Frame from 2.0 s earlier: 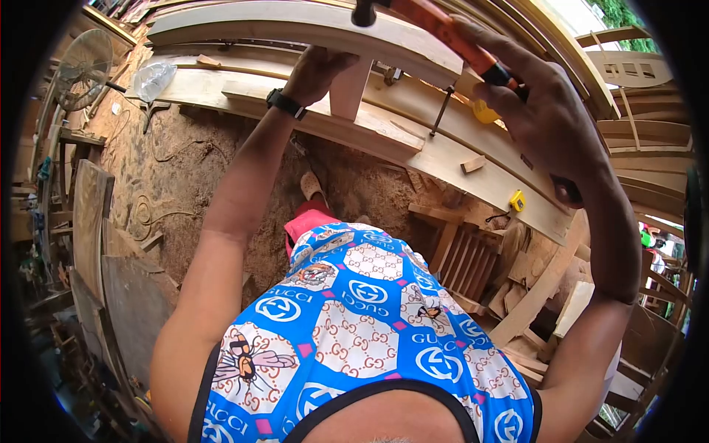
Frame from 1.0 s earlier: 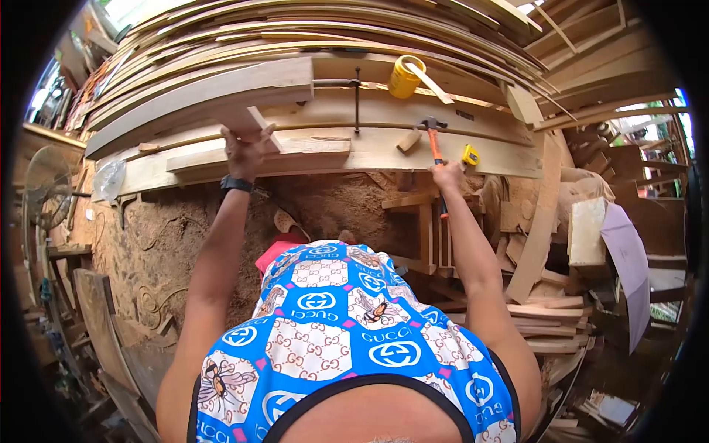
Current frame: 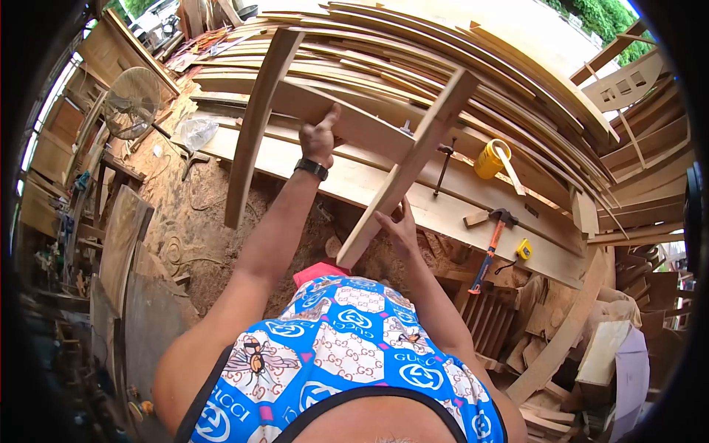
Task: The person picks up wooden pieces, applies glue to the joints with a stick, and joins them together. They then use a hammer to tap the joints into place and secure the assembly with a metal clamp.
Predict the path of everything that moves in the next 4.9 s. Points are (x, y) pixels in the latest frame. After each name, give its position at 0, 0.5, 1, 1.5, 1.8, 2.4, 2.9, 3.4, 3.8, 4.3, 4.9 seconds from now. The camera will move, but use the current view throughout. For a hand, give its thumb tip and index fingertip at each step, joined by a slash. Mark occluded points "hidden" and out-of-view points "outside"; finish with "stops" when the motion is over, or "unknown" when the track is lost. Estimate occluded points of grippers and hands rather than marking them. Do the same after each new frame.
H-shaped wooden frame: (341, 124) (305, 139) (314, 136) (318, 135) (318, 137) (322, 141) (318, 145) (315, 150) (315, 152) (313, 148) (318, 154)
long metal bar clamp: (408, 131) (408, 131) (408, 131) (408, 131) (408, 131) (397, 137) (388, 162) (379, 166) (374, 178) stops
left hand: (338, 102)/(336, 104) (297, 127)/(301, 134) (308, 125)/(310, 134) (310, 124)/(313, 133) (284, 127)/(281, 130) (275, 146)/(266, 124) (270, 149)/(265, 129) (267, 151)/(262, 130) (266, 152)/(262, 132) (267, 151)/(259, 136) (273, 137)/(263, 114)
right hand: (378, 211)/(397, 187) (334, 198)/(361, 177) (332, 190)/(362, 175) (336, 189)/(367, 176) (390, 151)/(410, 139) (411, 159)/(417, 128) (400, 183)/(404, 156) (397, 192)/(402, 166) (387, 205)/(395, 178) stops

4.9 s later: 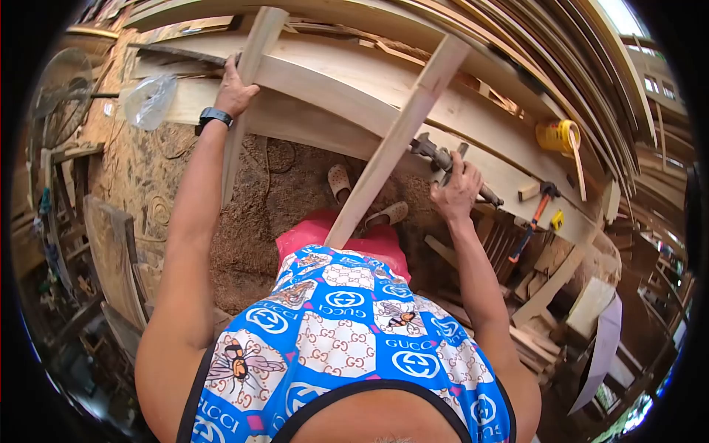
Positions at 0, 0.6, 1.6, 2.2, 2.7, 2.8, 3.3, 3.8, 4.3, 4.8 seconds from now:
small wooden block: hidden hidden hidden hidden hidden hidden hidden hidden (192, 67) (237, 60)
left hand: (256, 80)/(232, 49) (253, 81)/(230, 54) (256, 87)/(241, 51) (252, 89)/(232, 59) (260, 81)/(231, 59) (259, 82)/(234, 61) (259, 84)/(236, 74) (214, 72)/(217, 79) (202, 68)/(191, 73) (234, 69)/(229, 59)
right hand: (442, 178)/(455, 149) (442, 181)/(456, 151) (439, 182)/(456, 151) (434, 183)/(450, 149) (420, 146)/(446, 152) (420, 145)/(447, 152) (400, 141)/(446, 150) stops

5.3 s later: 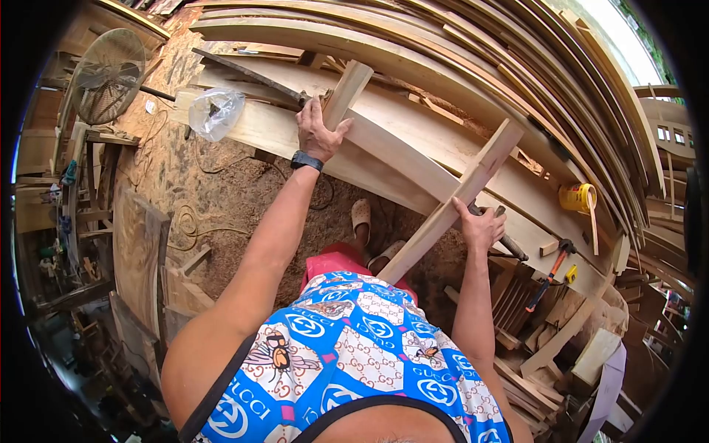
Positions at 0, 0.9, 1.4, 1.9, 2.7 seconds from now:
H-shaped wooden frame: (401, 157) (392, 154) (393, 156) (387, 155) (386, 157)
long metal bar clamp: (474, 208) (468, 212) (464, 212) (457, 211) (457, 211)
right hand: (455, 199)/(485, 209) (477, 227)/(482, 208) (477, 228)/(482, 212) (476, 236)/(486, 216) (544, 239)/(549, 249)

